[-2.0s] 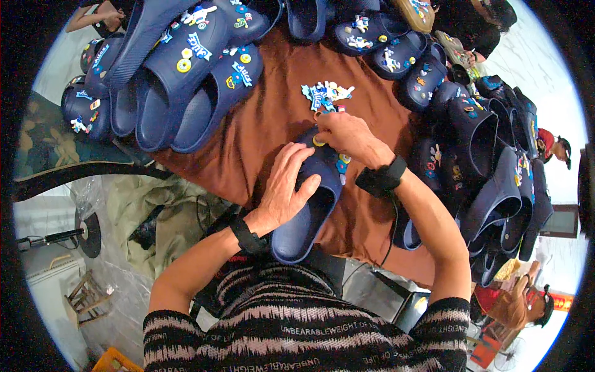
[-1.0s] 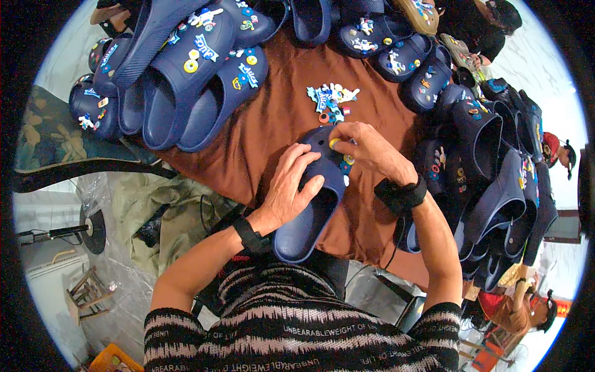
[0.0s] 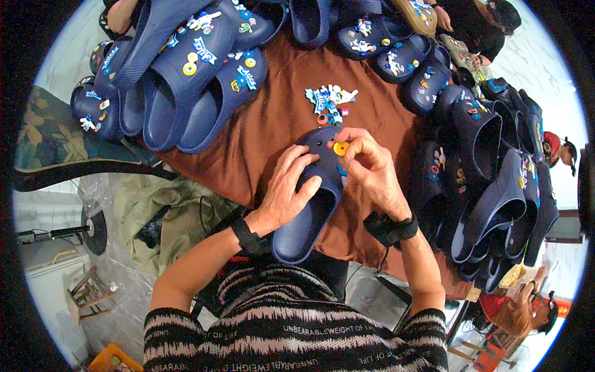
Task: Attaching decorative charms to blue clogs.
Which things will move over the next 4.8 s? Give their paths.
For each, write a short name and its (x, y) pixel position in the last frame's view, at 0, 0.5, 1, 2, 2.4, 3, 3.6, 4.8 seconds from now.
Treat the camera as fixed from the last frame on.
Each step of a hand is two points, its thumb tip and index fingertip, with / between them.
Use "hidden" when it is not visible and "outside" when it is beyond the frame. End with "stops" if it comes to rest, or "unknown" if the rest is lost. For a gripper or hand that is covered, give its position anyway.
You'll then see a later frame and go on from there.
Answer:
yellow round charm: (341, 148) (328, 162) (326, 170) (309, 168) (302, 158) (216, 172) (156, 193) hidden
left hand: (319, 181)/(314, 158) (328, 167)/(324, 166) (318, 167)/(320, 167) (307, 166)/(310, 169) (294, 156)/(306, 159) (210, 172)/(220, 173) (154, 196)/(163, 197) (294, 175)/(296, 159)
right hand: (341, 159)/(348, 161) (331, 171)/(337, 167) (335, 163)/(330, 175) (331, 172)/(331, 178) (340, 168)/(341, 178) (361, 165)/(362, 174) (375, 177)/(376, 183) (326, 119)/(327, 114)

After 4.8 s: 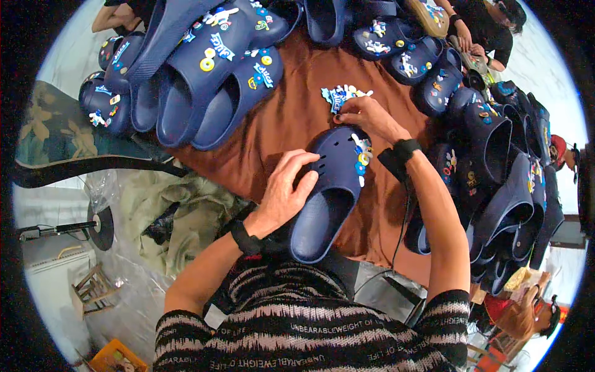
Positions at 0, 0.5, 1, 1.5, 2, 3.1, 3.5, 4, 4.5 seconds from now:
red round charm: (337, 120) (347, 111) (353, 116) (341, 138) (351, 139) stops
left hand: (311, 174)/(314, 159) (309, 167)/(311, 155) (329, 182)/(324, 159) stops
right hand: (341, 119)/(342, 114) (351, 102)/(345, 107) (352, 116)/(354, 122) (342, 137)/(344, 137) (351, 139)/(353, 136) (356, 136)/(359, 136) (357, 132)/(361, 134) (358, 134)/(363, 133) (360, 115)/(358, 110)

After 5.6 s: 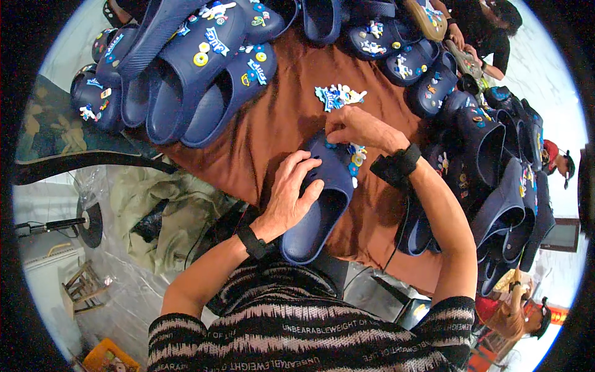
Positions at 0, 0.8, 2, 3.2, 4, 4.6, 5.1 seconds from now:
Alice banner charm: (328, 99) (328, 99) (324, 96) (321, 130) (310, 154) (318, 156) (319, 155)
left hand: (319, 184)/(315, 163) (317, 183)/(313, 162) (317, 184)/(313, 162) (315, 185)/(306, 156) (316, 194)/(299, 160) (316, 194)/(299, 156) (312, 193)/(310, 155)
right hand: (331, 141)/(332, 136) (330, 135)/(335, 128) (326, 110)/(333, 97) (331, 136)/(333, 132) (328, 158)/(318, 154) (337, 152)/(326, 145) (334, 166)/(329, 158)

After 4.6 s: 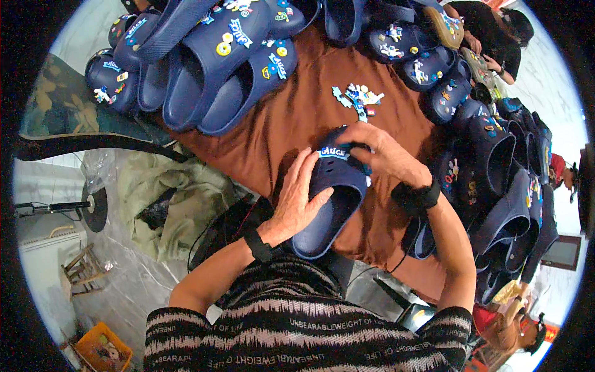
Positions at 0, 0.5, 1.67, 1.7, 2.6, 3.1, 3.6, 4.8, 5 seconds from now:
Alice banner charm: (334, 153) (335, 152) (336, 153) (336, 153) (323, 155) (323, 155) (322, 152) (333, 152) (333, 152)
small red rectangular charm: (370, 113) (370, 113) (381, 112) (384, 112) (330, 161) stops
right hand: (352, 150)/(341, 143) (348, 164)/(344, 156) (379, 112)/(380, 114) (381, 111)/(383, 114) (330, 158)/(334, 151) (331, 164)/(345, 148) (333, 160)/(345, 148) (367, 101)/(367, 98) (373, 107)/(373, 105)

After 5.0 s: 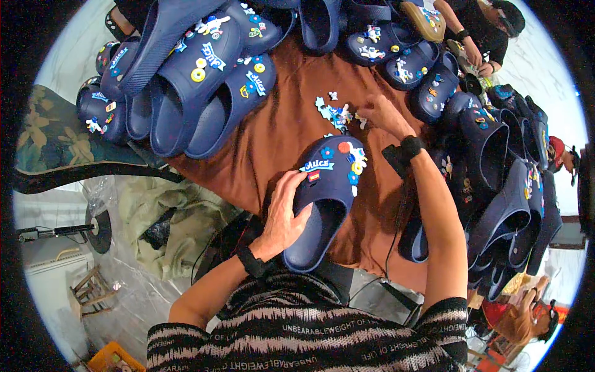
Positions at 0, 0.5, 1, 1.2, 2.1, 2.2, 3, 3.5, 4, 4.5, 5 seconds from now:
pale gold round charm: hidden (349, 115) (328, 154) (318, 174) (321, 187) (322, 189) (317, 183) (316, 183) (315, 183) (314, 182) (310, 181)
left hand: (307, 205)/(303, 173) (309, 207)/(304, 173) (310, 203)/(299, 169) (311, 203)/(299, 168) (311, 207)/(299, 168) (311, 207)/(299, 169) (310, 203)/(301, 172) (311, 202)/(303, 171) (308, 206)/(315, 183) (311, 197)/(315, 174) (305, 194)/(309, 179)
right hand: (360, 113)/(360, 110) (349, 114)/(349, 116) (327, 152)/(330, 153) (315, 170)/(317, 170) (324, 188)/(327, 175) (322, 189)/(322, 175) (323, 183)/(319, 180) (324, 187)/(320, 183) (326, 207)/(317, 188) (345, 213)/(360, 189) (322, 226)/(357, 190)

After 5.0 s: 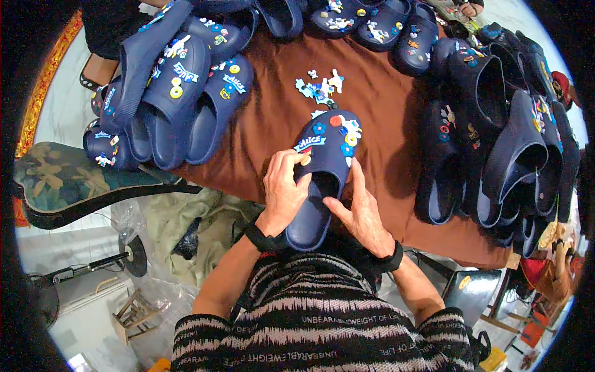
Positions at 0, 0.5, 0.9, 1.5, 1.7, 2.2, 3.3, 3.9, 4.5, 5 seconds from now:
navy blue clog: (322, 179) (320, 179) (321, 181) (322, 181) (323, 182) (323, 181) (324, 180) (324, 180) (281, 124) (275, 99)
red round charm: (336, 121) hidden hidden hidden hidden hidden (341, 123) (340, 124) (287, 62) (279, 49)
blue flower charm: (319, 128) hidden hidden hidden hidden hidden (323, 131) (322, 130) (271, 73) (267, 58)
Alice banner charm: (311, 141) (302, 146) (301, 148) (302, 149) (303, 149) (303, 148) (315, 144) (313, 143) (265, 87) (261, 70)
pale gold round charm: (305, 160) (308, 160) (311, 163) (312, 162) (314, 162) hidden (311, 163) (309, 160) (259, 102) hidden
left hand: (304, 174)/(303, 158) (306, 177)/(305, 160) (308, 177)/(309, 165) (307, 176)/(308, 164) (308, 177)/(309, 165) (309, 175)/(309, 163) (305, 177)/(310, 159) (306, 177)/(309, 154) (259, 116)/(257, 101) (263, 107)/(252, 87)
right hand: (325, 202)/(355, 159) (317, 151)/(314, 146) (313, 155)/(317, 152) (315, 153)/(319, 153) (314, 154)/(319, 151) (315, 150)/(317, 144) (356, 177)/(360, 156) (367, 177)/(369, 158) (368, 182)/(367, 177) (368, 184)/(366, 180)

